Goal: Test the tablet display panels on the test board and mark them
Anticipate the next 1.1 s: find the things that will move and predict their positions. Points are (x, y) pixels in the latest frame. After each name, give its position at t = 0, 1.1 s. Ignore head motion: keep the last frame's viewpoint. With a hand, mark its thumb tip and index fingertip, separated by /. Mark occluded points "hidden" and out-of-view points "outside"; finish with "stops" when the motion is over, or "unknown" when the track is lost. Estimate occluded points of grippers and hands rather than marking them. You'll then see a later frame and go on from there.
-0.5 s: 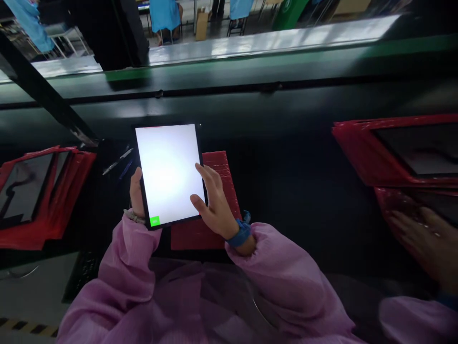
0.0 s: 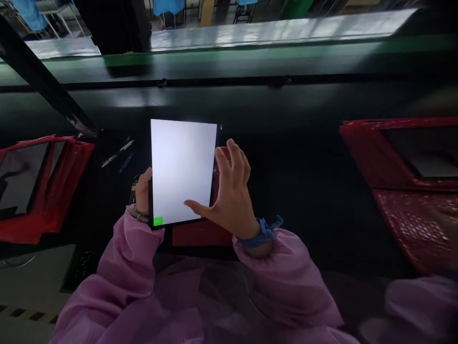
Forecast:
left hand: (152, 167)/(166, 163) (152, 168)/(176, 165)
right hand: (183, 199)/(212, 147) (227, 194)/(229, 176)

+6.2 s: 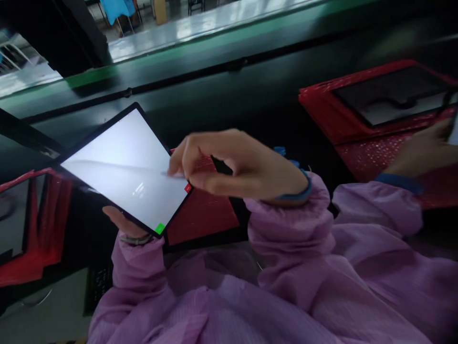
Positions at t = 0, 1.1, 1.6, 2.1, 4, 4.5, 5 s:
tablet display panel with flex cable: (127, 170) hidden hidden (153, 182) (167, 188) (172, 195) (185, 197)
clear protective film: (125, 177) (212, 157) (212, 162) (216, 161) hidden hidden hidden
right hand: (191, 179)/(196, 184) (193, 123)/(212, 125) (194, 121)/(206, 124) (189, 123)/(204, 126) unknown

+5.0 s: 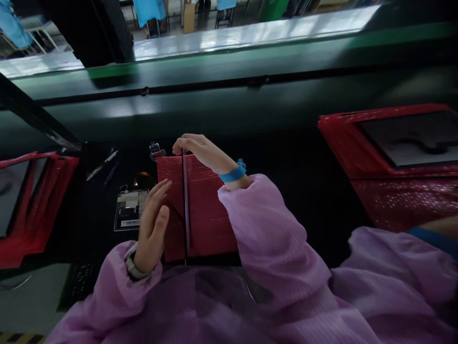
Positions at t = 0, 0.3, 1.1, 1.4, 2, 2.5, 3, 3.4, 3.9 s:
tablet display panel with flex cable: (185, 205) (190, 205) (204, 200) (214, 199) (211, 203) (198, 195) (196, 196) stops
left hand: (164, 203)/(170, 186) (144, 223)/(147, 210) (146, 221)/(151, 209) (147, 220)/(151, 209) (166, 235)/(168, 221) (157, 218)/(163, 209) (162, 185)/(163, 182) (157, 189)/(159, 187) (159, 193)/(160, 197)
right hand: (173, 138)/(176, 154) (179, 139)/(180, 157) (201, 136)/(190, 144) (212, 139)/(204, 151) (213, 157)/(211, 159) (208, 159)/(211, 160) (158, 195)/(165, 191) (160, 192)/(164, 198) (161, 196)/(162, 197)

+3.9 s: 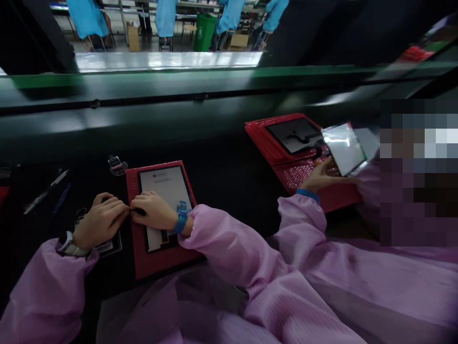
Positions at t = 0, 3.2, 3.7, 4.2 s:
small metal stamp: (117, 165) (117, 184) (130, 180) (127, 178)
left hand: (127, 211)/(129, 215) outside outside unknown
right hand: (130, 214)/(132, 215) (119, 186)/(119, 169) (128, 183)/(131, 163) (127, 180)/(129, 163)

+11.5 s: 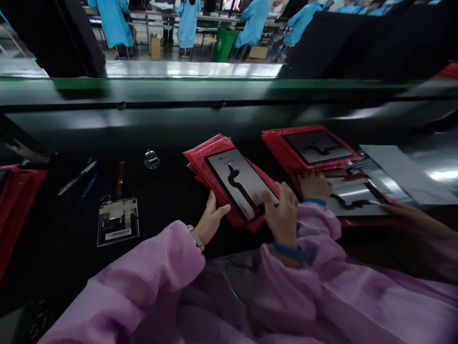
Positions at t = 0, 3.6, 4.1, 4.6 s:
tablet display panel with flex cable: (240, 183) (179, 211) stops
single red bubble sleeve: (238, 185) (180, 208) stops

